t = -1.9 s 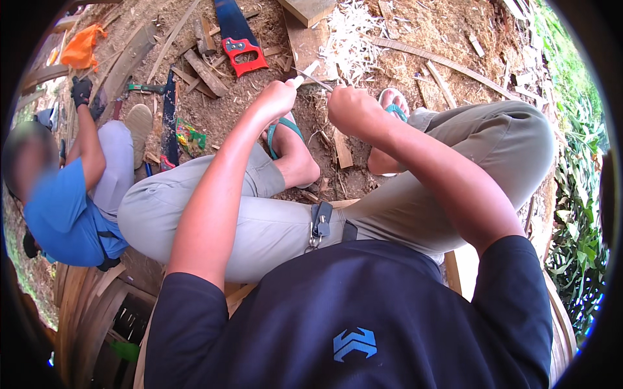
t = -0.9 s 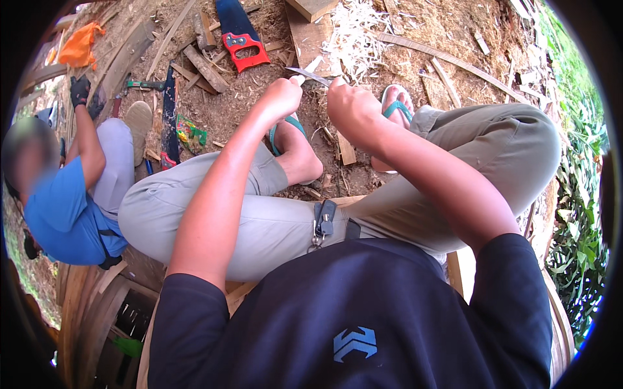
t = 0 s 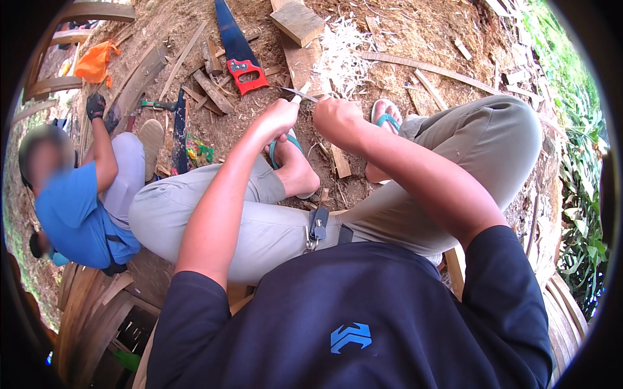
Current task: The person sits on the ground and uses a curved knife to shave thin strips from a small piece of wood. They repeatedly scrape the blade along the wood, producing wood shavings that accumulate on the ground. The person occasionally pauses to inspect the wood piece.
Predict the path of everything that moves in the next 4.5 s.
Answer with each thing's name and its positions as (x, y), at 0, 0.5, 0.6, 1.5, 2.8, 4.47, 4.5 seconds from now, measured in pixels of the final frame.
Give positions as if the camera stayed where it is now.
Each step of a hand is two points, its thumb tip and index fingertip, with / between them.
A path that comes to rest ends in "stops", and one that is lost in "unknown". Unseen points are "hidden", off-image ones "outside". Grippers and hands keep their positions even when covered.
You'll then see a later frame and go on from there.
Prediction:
curved knife: (306, 96) (313, 100) (312, 98) (312, 97) (319, 101) stops
left hand: (293, 106)/(292, 123) (298, 109)/(299, 122) (298, 109)/(300, 121) (296, 100)/(296, 114) (296, 95)/(297, 118) (293, 99)/(297, 111) (294, 100)/(298, 111)

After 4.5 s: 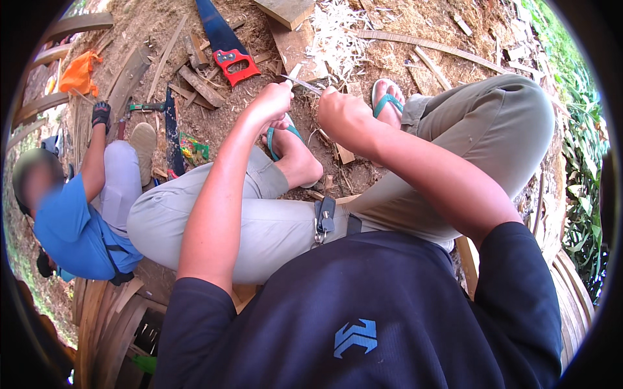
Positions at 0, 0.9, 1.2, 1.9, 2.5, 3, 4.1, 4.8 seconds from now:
curved knife: (309, 88) (305, 85) (300, 83) (303, 82) (313, 69) (307, 84) (313, 81) (321, 32)
thin pale wooden stick: (291, 79) (289, 80) (288, 84) (289, 80) (296, 83) (290, 81) (298, 85) (287, 63)
left hand: (287, 87)/(292, 100) (285, 89)/(289, 100) (284, 92)/(289, 103) (284, 87)/(287, 99) (295, 90)/(296, 107) (283, 87)/(289, 99) (301, 96)/(297, 106) (276, 65)/(282, 85)
right hand: (334, 122)/(336, 104) (329, 111)/(332, 102) (325, 118)/(324, 98) (332, 116)/(331, 102) (334, 103)/(334, 86) (330, 113)/(331, 102) (341, 120)/(338, 92) (328, 48)/(349, 54)

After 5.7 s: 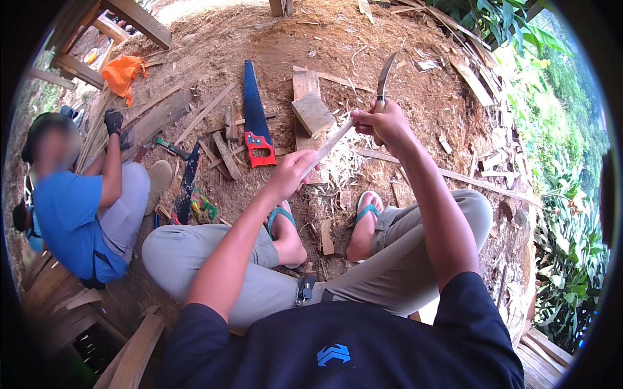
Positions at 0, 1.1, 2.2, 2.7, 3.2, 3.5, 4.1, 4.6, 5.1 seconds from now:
curved knife: (382, 86) (379, 89) (351, 106) (355, 114) (325, 131) (337, 137) (340, 154) (318, 190) (331, 187)
thin pale wooden stick: (327, 148) (326, 144) (302, 134) (301, 129) (293, 136) (306, 162) (272, 152) (267, 130) (273, 131)
left hand: (313, 152)/(316, 169) (318, 163)/(315, 156) (278, 132)/(270, 122) (298, 140)/(291, 143) (292, 151)/(292, 156) (299, 175)/(299, 177) (268, 171)/(259, 163) (268, 151)/(270, 148) (268, 151)/(269, 148)
right hand: (356, 112)/(369, 111) (354, 112)/(365, 111) (344, 138)/(353, 131) (335, 140)/(348, 137) (316, 158)/(331, 158) (337, 155)/(348, 149) (351, 165)/(355, 161) (335, 195)/(337, 190) (346, 188)/(345, 186)

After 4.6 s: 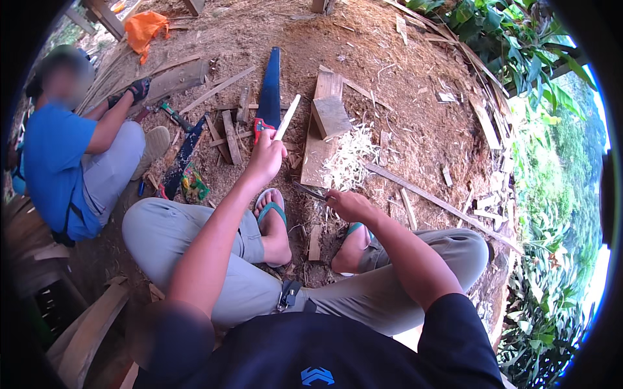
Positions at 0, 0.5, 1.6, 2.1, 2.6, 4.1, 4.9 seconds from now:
curved knife: (317, 195) (330, 195) (363, 167) (339, 178) (334, 180) (329, 186) (326, 190)
thin pale wooden stick: (285, 122) (290, 124) (303, 161) (308, 180) (309, 178) (310, 180) (313, 181)
left hand: (280, 143)/(283, 141) (280, 143)/(281, 140) (290, 171)/(288, 165) (300, 193)/(288, 191) (301, 188)/(295, 196) (307, 190)/(303, 196) (311, 196)/(304, 203)
right hand: (333, 204)/(335, 199) (345, 200)/(344, 197) (374, 183)/(376, 183) (349, 190)/(354, 196) (347, 198)/(350, 198) (340, 199)/(350, 202) (340, 204)/(346, 205)

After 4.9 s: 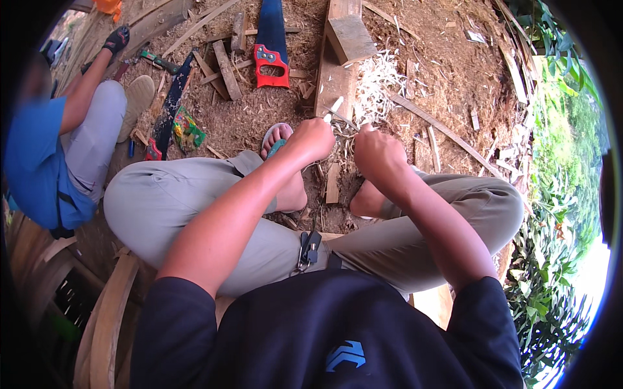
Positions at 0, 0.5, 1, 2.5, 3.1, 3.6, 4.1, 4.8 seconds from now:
curved knife: (348, 122) (361, 110) (347, 130) (328, 121) (334, 118) (341, 116) (332, 122) (340, 105)
thin pale wooden stick: (331, 112) (334, 117) (334, 115) (326, 109) (312, 105) (322, 113) (321, 111) (318, 108)
left hand: (330, 129)/(321, 137) (330, 135)/(323, 138) (327, 138)/(321, 138) (321, 128)/(312, 133) (301, 111)/(295, 128) (319, 125)/(310, 134) (317, 123)/(309, 133) (310, 116)/(302, 131)
right hand: (365, 140)/(372, 140) (372, 139)/(377, 129) (372, 157)/(376, 152) (350, 143)/(353, 140) (347, 147)/(352, 138) (352, 147)/(358, 136) (347, 152)/(353, 144) (350, 127)/(355, 122)

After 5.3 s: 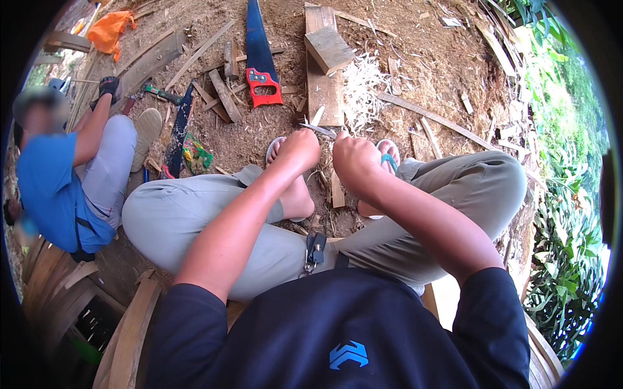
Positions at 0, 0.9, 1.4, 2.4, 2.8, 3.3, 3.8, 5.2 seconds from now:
curved knife: (324, 131) (344, 125) (328, 136) (333, 127) (330, 127) (338, 116) (332, 136) (326, 119)
left hand: (309, 145)/(307, 146) (310, 141)/(306, 140) (313, 150)/(307, 148) (299, 125)/(293, 138) (307, 128)/(305, 143) (312, 125)/(312, 147) stops
right hand: (347, 162)/(349, 149) (358, 142)/(370, 144) (346, 159)/(351, 155) (349, 148)/(352, 143) (347, 157)/(350, 148) (346, 129)/(357, 137) (341, 152)/(352, 155) (333, 140)/(340, 140)

